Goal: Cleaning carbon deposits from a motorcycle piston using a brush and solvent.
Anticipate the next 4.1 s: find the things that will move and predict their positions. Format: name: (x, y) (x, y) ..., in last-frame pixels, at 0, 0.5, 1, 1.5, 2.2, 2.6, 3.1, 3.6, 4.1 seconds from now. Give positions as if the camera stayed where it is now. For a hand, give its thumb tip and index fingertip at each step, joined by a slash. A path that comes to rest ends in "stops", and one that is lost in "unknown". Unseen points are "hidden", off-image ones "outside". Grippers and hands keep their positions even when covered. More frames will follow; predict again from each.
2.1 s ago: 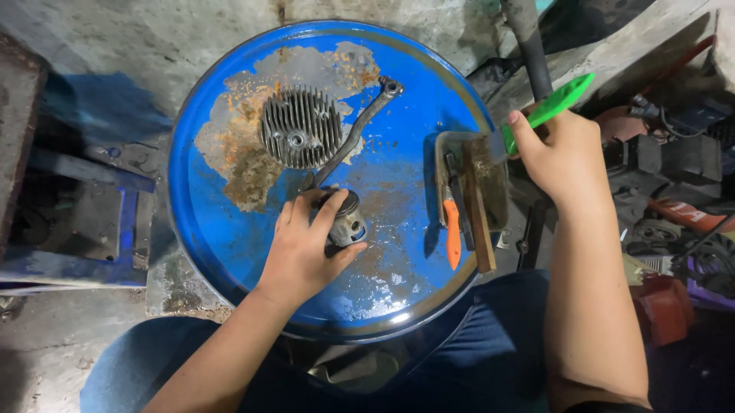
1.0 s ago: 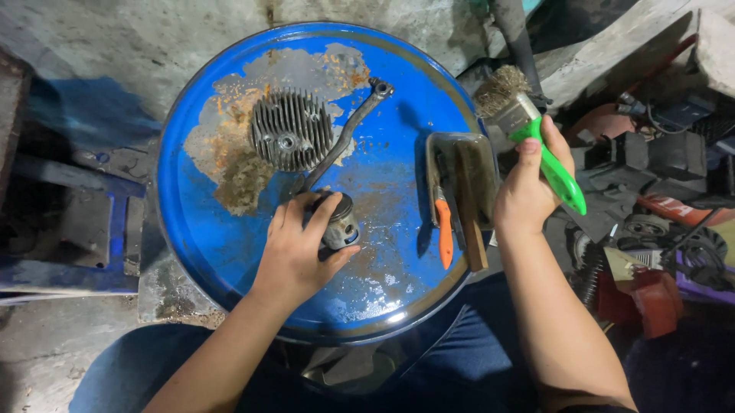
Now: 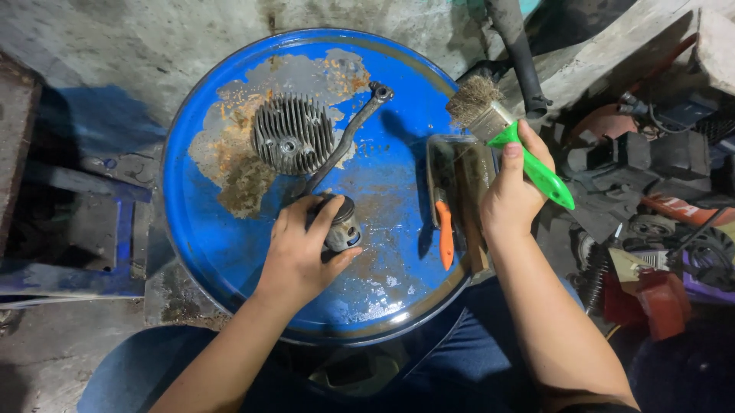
green-handled paintbrush: (509, 140) (497, 148) (502, 147) (502, 145) (498, 148) (481, 149) (470, 142) (460, 124) (477, 113)
clear plastic solvent tray: (459, 184) (459, 184) (459, 184) (459, 184) (459, 184) (460, 183) (457, 178) (450, 162) (448, 154)
right hand: (509, 144)/(522, 125) (484, 149)/(497, 132) (492, 146)/(503, 130) (485, 135)/(485, 127) (491, 136)/(490, 139) (470, 143)/(474, 137) (457, 138)/(459, 130) (445, 124)/(446, 113) (464, 106)/(461, 97)

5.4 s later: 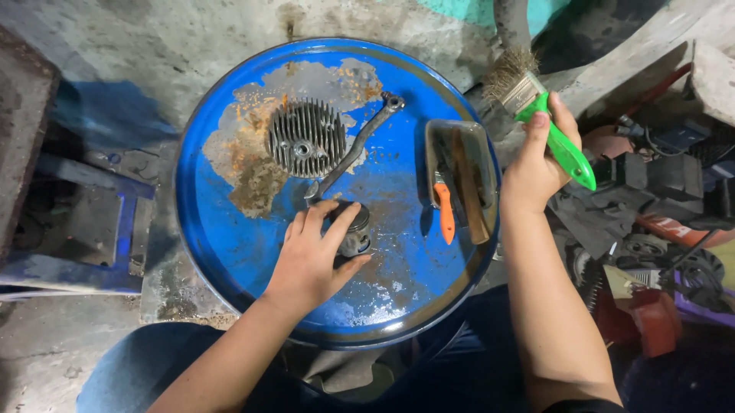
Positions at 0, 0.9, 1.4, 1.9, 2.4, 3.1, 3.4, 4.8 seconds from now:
green-handled paintbrush: (540, 117) (520, 108) (510, 108) (499, 120) (482, 127) (473, 151) (468, 151) (489, 123)
right hand: (543, 116)/(556, 100) (534, 103)/(529, 93) (529, 105)/(510, 105) (513, 109)/(494, 125) (477, 116)/(480, 108) (483, 155)/(495, 148) (465, 158)/(478, 150) (484, 126)/(497, 116)

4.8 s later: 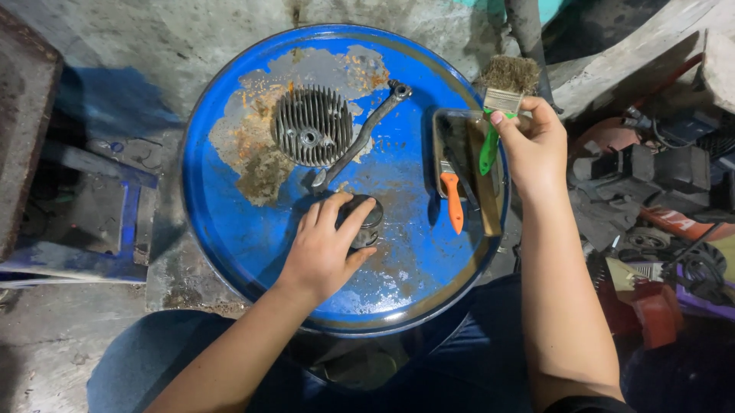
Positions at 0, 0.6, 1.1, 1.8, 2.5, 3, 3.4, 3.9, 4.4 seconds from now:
green-handled paintbrush: (500, 112) (498, 112) (492, 125) (475, 133) (493, 121) (522, 122) (518, 127) (450, 187) (451, 186)
left hand: (374, 246)/(371, 202) (374, 246)/(371, 202) (372, 247)/(371, 203) (373, 247)/(371, 203) (374, 238)/(372, 204) (376, 242)/(373, 211) (367, 237)/(362, 202) (365, 234)/(349, 192) (367, 237)/(353, 194)
right hand: (494, 115)/(508, 105) (497, 115)/(509, 110) (483, 127)/(497, 112) (493, 134)/(472, 117) (475, 126)/(484, 119) (514, 114)/(516, 112) (508, 122)/(512, 121) (453, 180)/(448, 175) (451, 181)/(446, 177)

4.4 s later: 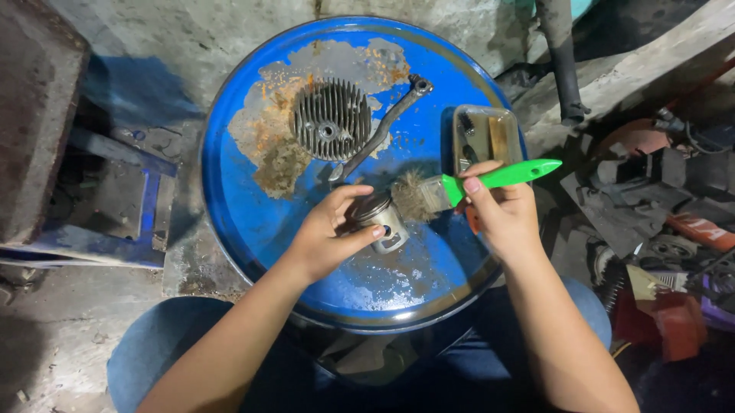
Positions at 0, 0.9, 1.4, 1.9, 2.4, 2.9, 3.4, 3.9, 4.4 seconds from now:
green-handled paintbrush: (471, 186) (473, 186) (464, 194) (460, 203) (452, 217) (447, 220) (450, 212) (456, 220) (448, 224)
metal piston: (380, 221) (378, 218) (367, 209) (362, 205) (362, 193) (367, 194) stops
left hand: (383, 234)/(371, 190) (378, 230)/(362, 185) (376, 208)/(362, 193) (372, 209)/(357, 187) (361, 200)/(347, 190) (368, 205)/(349, 188) (371, 215)/(348, 187) (378, 216)/(350, 189) (371, 211)/(346, 189)
right hand: (471, 181)/(467, 176) (469, 181)/(466, 178) (458, 186)/(458, 181) (455, 198)/(451, 192) (440, 214)/(439, 208) (433, 219)/(431, 212) (439, 209)/(438, 202) (443, 214)/(443, 207) (429, 220)/(428, 213)

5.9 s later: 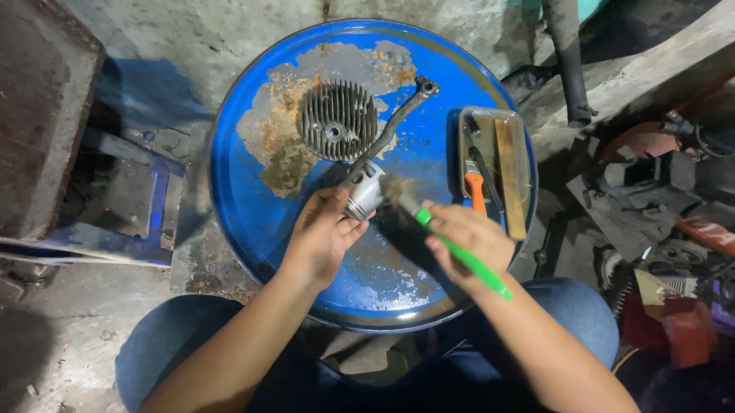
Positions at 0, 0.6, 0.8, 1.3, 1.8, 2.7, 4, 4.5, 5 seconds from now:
green-handled paintbrush: (442, 236) (429, 253) (452, 223) (470, 208) (481, 195) (475, 197) (463, 195) (466, 195) (470, 195)
metal piston: (363, 189) (365, 189) (363, 192) (371, 198) (389, 217) (389, 228) (391, 244) stops
left hand: (345, 187)/(343, 196) (347, 187)/(343, 192) (350, 193)/(340, 191) (374, 224)/(351, 188) (386, 233)/(391, 216) (402, 246)/(408, 245) (392, 261)/(402, 228) (400, 266)/(396, 219) (396, 268)/(397, 222)
right hand: (425, 242)/(427, 227) (417, 258)/(416, 246) (436, 223)/(436, 217) (460, 204)/(460, 197) (475, 185)/(471, 185) (475, 183)/(471, 186) (459, 187)/(457, 188) (461, 185)/(461, 186) (470, 187)/(465, 186)

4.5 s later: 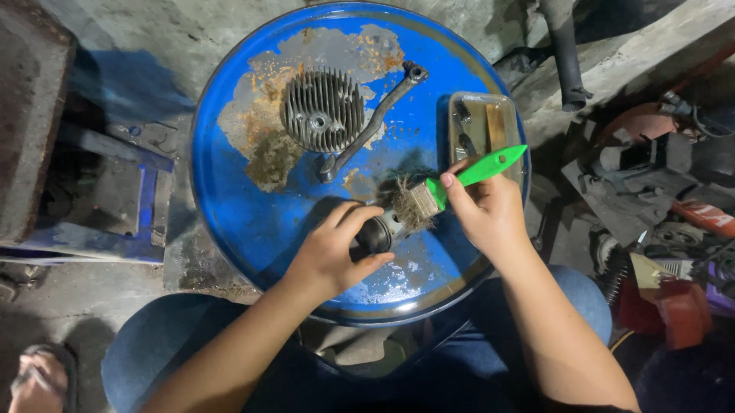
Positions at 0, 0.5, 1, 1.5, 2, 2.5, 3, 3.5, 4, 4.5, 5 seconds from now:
green-handled paintbrush: (455, 184) (458, 183) (461, 194) (453, 206) (450, 209) (493, 180) (488, 184) (474, 189) (555, 131) (515, 128) (512, 142)
metal piston: (384, 231) (382, 231) (380, 228) (362, 219) (362, 222) (392, 223) (384, 217) (370, 211) (368, 202) (374, 211) (368, 207)
left hand: (389, 258)/(384, 210) (385, 260)/(384, 213) (380, 252)/(382, 208) (370, 237)/(366, 195) (372, 243)/(364, 196) (376, 240)/(391, 225) (370, 233)/(390, 231) (363, 227)/(375, 207) (366, 233)/(349, 189) (368, 239)/(354, 192) (364, 228)/(359, 190)
right hand: (449, 173)/(449, 174) (458, 175)/(454, 174) (455, 187)/(451, 181) (437, 204)/(437, 196) (439, 203)/(437, 199) (496, 168)/(488, 170) (486, 175)/(480, 179) (471, 178)/(466, 175) (558, 125)/(563, 115) (504, 127)/(509, 120) (514, 152)/(519, 140)

